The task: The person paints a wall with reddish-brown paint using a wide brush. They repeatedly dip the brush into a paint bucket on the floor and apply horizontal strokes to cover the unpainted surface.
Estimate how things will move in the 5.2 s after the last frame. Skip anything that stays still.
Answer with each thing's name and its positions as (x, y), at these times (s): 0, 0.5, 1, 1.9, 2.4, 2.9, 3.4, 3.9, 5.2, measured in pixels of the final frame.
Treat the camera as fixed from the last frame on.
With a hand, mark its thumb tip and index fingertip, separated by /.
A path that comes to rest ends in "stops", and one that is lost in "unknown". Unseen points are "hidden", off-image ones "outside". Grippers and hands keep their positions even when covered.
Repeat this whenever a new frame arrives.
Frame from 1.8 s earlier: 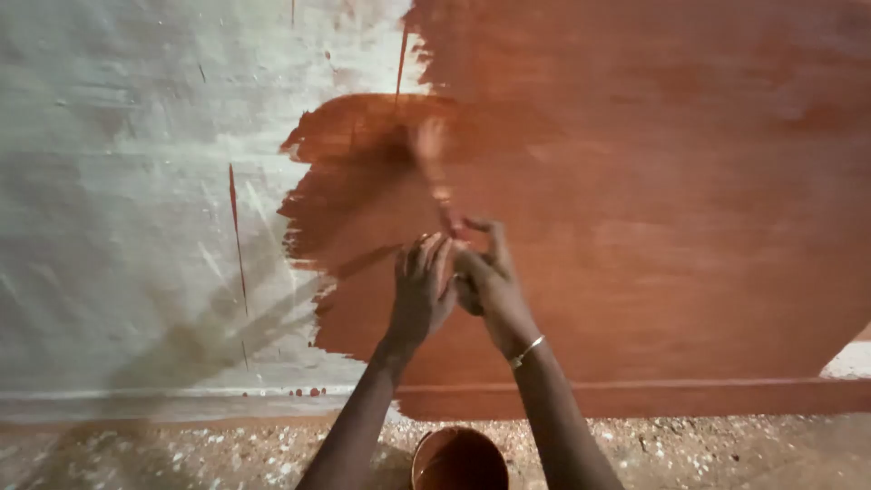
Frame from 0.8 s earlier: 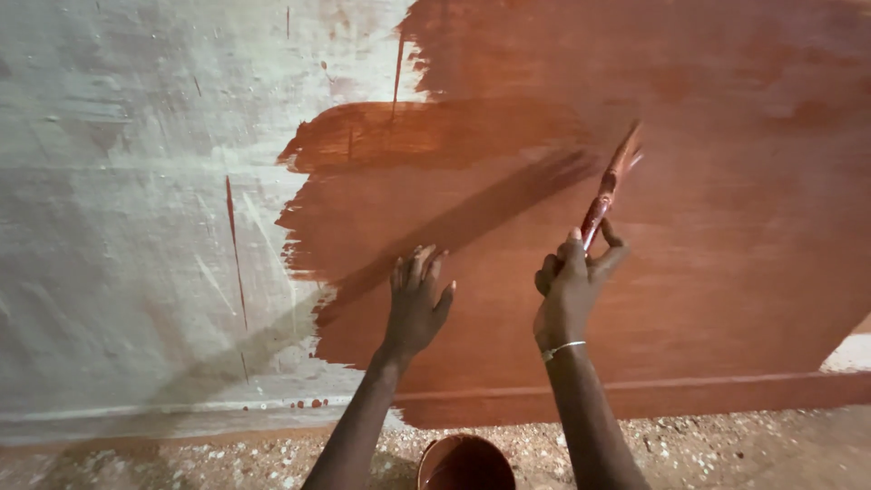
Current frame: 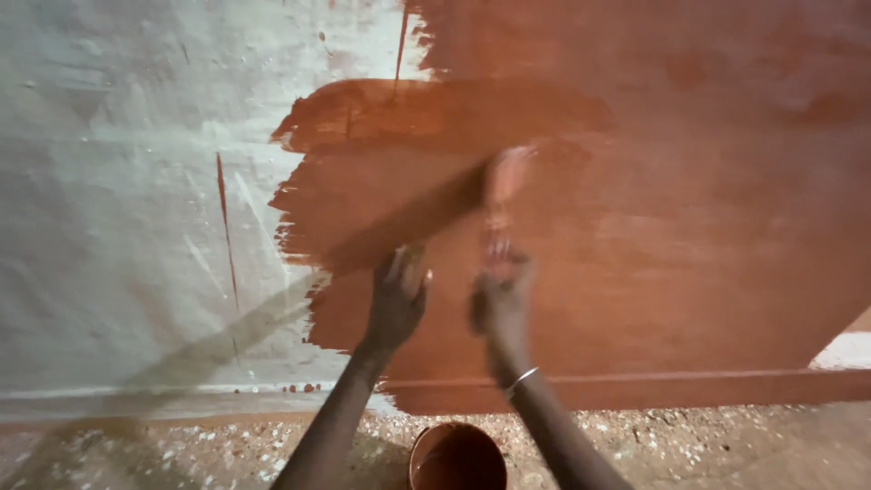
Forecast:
wide paintbrush with red handle: (498, 218) (550, 223) (473, 225) (291, 246) (327, 233) (444, 224) (461, 230) (389, 219) (577, 207)
left hand: (429, 272)/(424, 244) (430, 289)/(426, 265) (398, 296)/(399, 271) (370, 289)/(375, 273) (322, 290)/(361, 289) (385, 309)/(384, 282) (386, 308)/(387, 286) (385, 314)/(383, 286) (462, 294)/(461, 262)
right hand: (482, 271)/(501, 252) (502, 263)/(524, 250) (436, 282)/(465, 256) (321, 290)/(334, 261) (328, 287)/(351, 257) (406, 271)/(438, 253) (409, 274)/(443, 250) (378, 281)/(397, 253) (549, 248)/(561, 231)

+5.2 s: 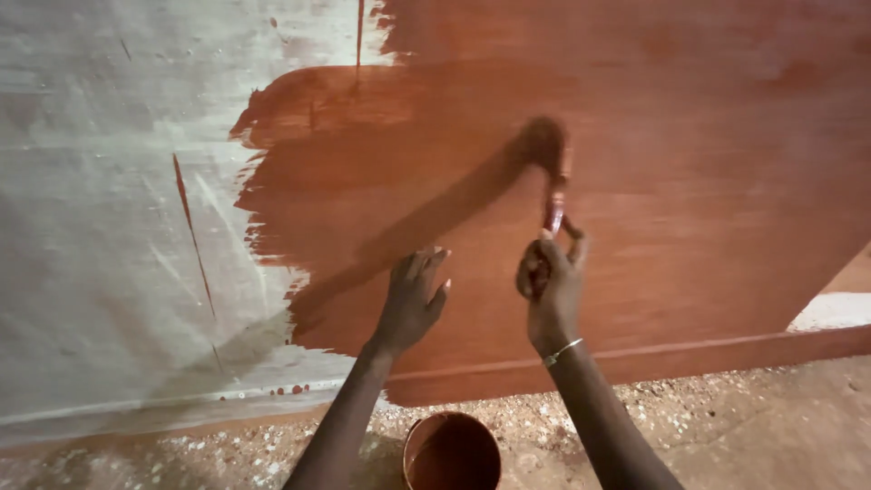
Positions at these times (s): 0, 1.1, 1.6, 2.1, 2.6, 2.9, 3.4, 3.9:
wide paintbrush with red handle: (558, 191) (445, 238) (486, 225) (645, 221) (579, 232) (585, 227) (670, 230) (555, 215)
left hand: (447, 285)/(444, 253) (471, 289)/(472, 266) (486, 302)/(491, 279) (491, 306)/(492, 281) (490, 303)/(490, 274) (494, 302)/(495, 274) (487, 308)/(490, 280) (495, 307)/(497, 279)
right hand: (531, 234)/(543, 216) (484, 280)/(476, 261) (506, 280)/(509, 255) (599, 257)/(618, 246) (583, 272)/(584, 253) (575, 275)/(585, 256) (631, 253)/(646, 246) (560, 263)/(562, 241)

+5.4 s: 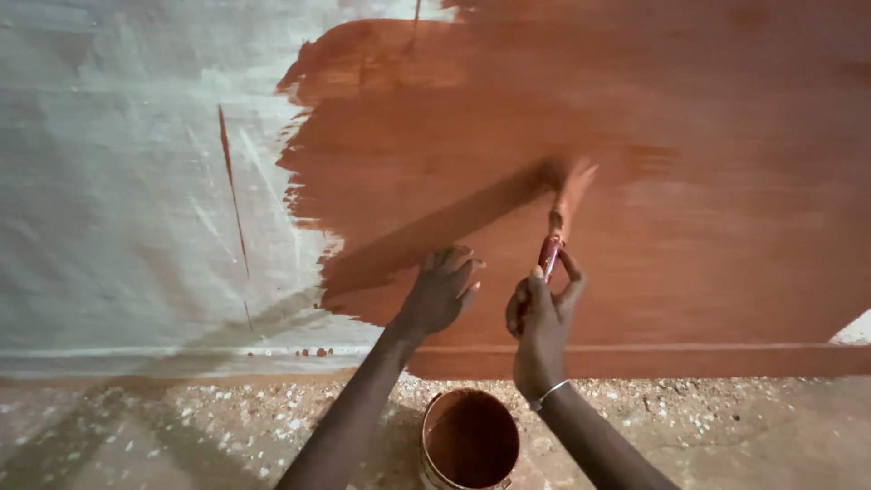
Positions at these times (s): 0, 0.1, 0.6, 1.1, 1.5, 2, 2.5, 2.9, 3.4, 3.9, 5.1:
wide paintbrush with red handle: (558, 222) (532, 222) (496, 212) (364, 222) (459, 219) (451, 222) (392, 232) (650, 196) (540, 403) (497, 427) (573, 435)
left hand: (475, 289)/(478, 266) (474, 293)/(479, 267) (440, 290)/(443, 269) (416, 321)/(421, 275) (415, 300)/(417, 279) (411, 303)/(413, 283) (429, 298)/(434, 275) (433, 308)/(437, 277) (411, 431)/(413, 419) (428, 432)/(428, 435) (437, 432)/(429, 438)
right hand: (527, 273)/(544, 254) (496, 277)/(516, 261) (494, 265)/(505, 242) (374, 278)/(387, 257) (424, 269)/(454, 252) (447, 269)/(462, 247) (426, 287)/(429, 264) (609, 251)/(631, 229) (578, 417)/(582, 402) (500, 433)/(519, 430) (618, 453)/(610, 430)

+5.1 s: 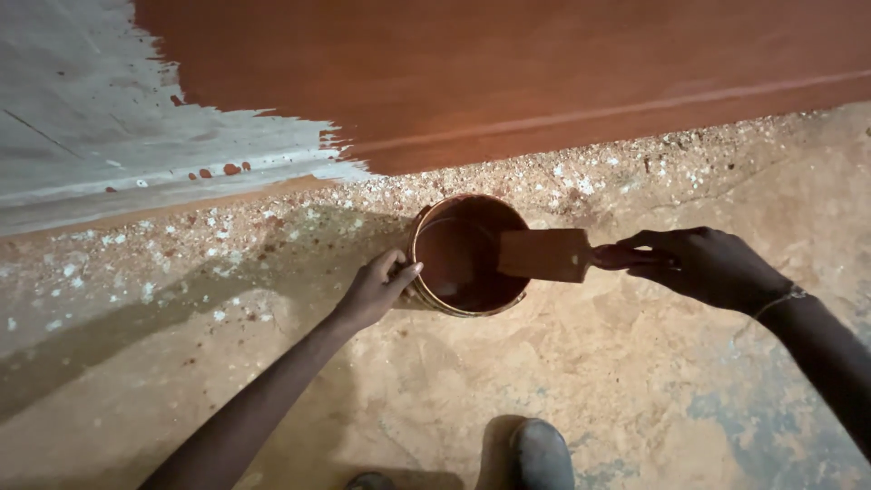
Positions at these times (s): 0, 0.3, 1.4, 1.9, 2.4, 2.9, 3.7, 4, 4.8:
wide paintbrush with red handle: (577, 256) (599, 253) (567, 254) (617, 238) (560, 244) (608, 235) (564, 251) (605, 244) (492, 257)
right hand: (630, 270)/(620, 246) (660, 268)/(651, 240) (603, 247)/(629, 271) (688, 256)/(655, 242) (619, 254)/(614, 240) (674, 240)/(665, 229) (611, 244)/(608, 255) (665, 246)/(632, 240) (515, 257)/(504, 256)

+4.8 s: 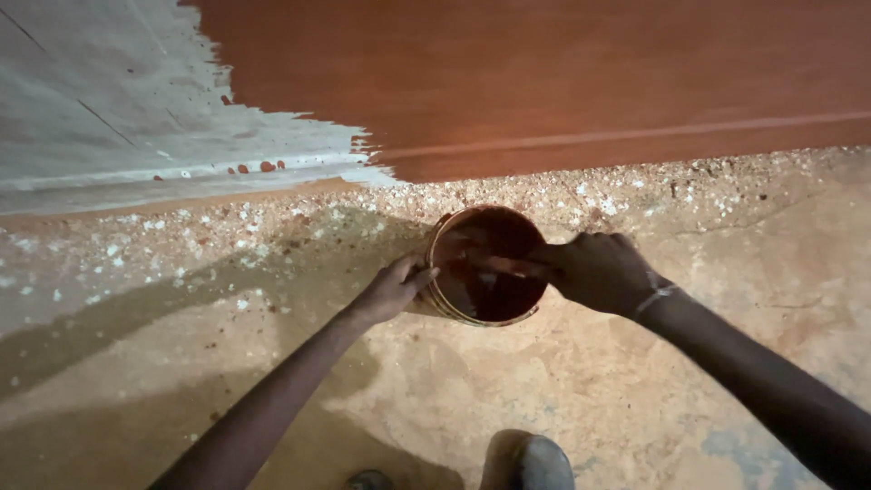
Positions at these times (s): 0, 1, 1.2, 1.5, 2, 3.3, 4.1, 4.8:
wide paintbrush with red handle: (517, 268) (574, 275) (585, 281) (601, 279) (588, 269) (581, 271) (568, 278) (662, 253)
right hand: (540, 269)/(528, 268) (641, 298)/(636, 286) (654, 300)/(636, 283) (670, 298)/(663, 284) (652, 290)/(627, 267) (642, 290)/(631, 275) (623, 290)/(606, 284) (725, 280)/(687, 262)

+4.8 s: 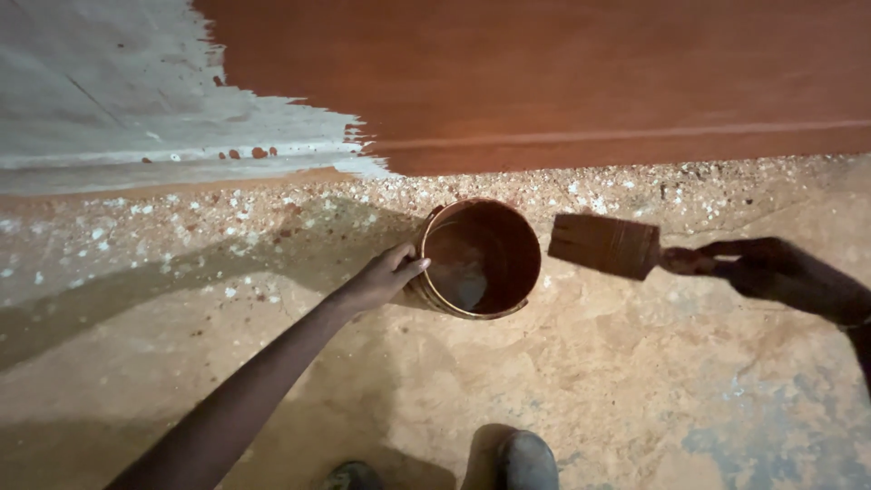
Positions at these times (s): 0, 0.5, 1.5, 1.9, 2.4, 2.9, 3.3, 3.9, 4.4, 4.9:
wide paintbrush with red handle: (648, 253) (485, 240) (546, 299) (582, 331) (616, 357) (566, 337) (634, 356) (576, 333) (597, 339) (572, 341)
right hand: (708, 282)/(671, 262) (505, 250)/(494, 246) (598, 339)/(560, 294) (646, 387)/(598, 328) (680, 414)/(644, 362) (621, 359)/(616, 387) (690, 387)/(681, 385) (656, 386)/(597, 332) (649, 394)/(635, 351) (621, 364)/(605, 377)

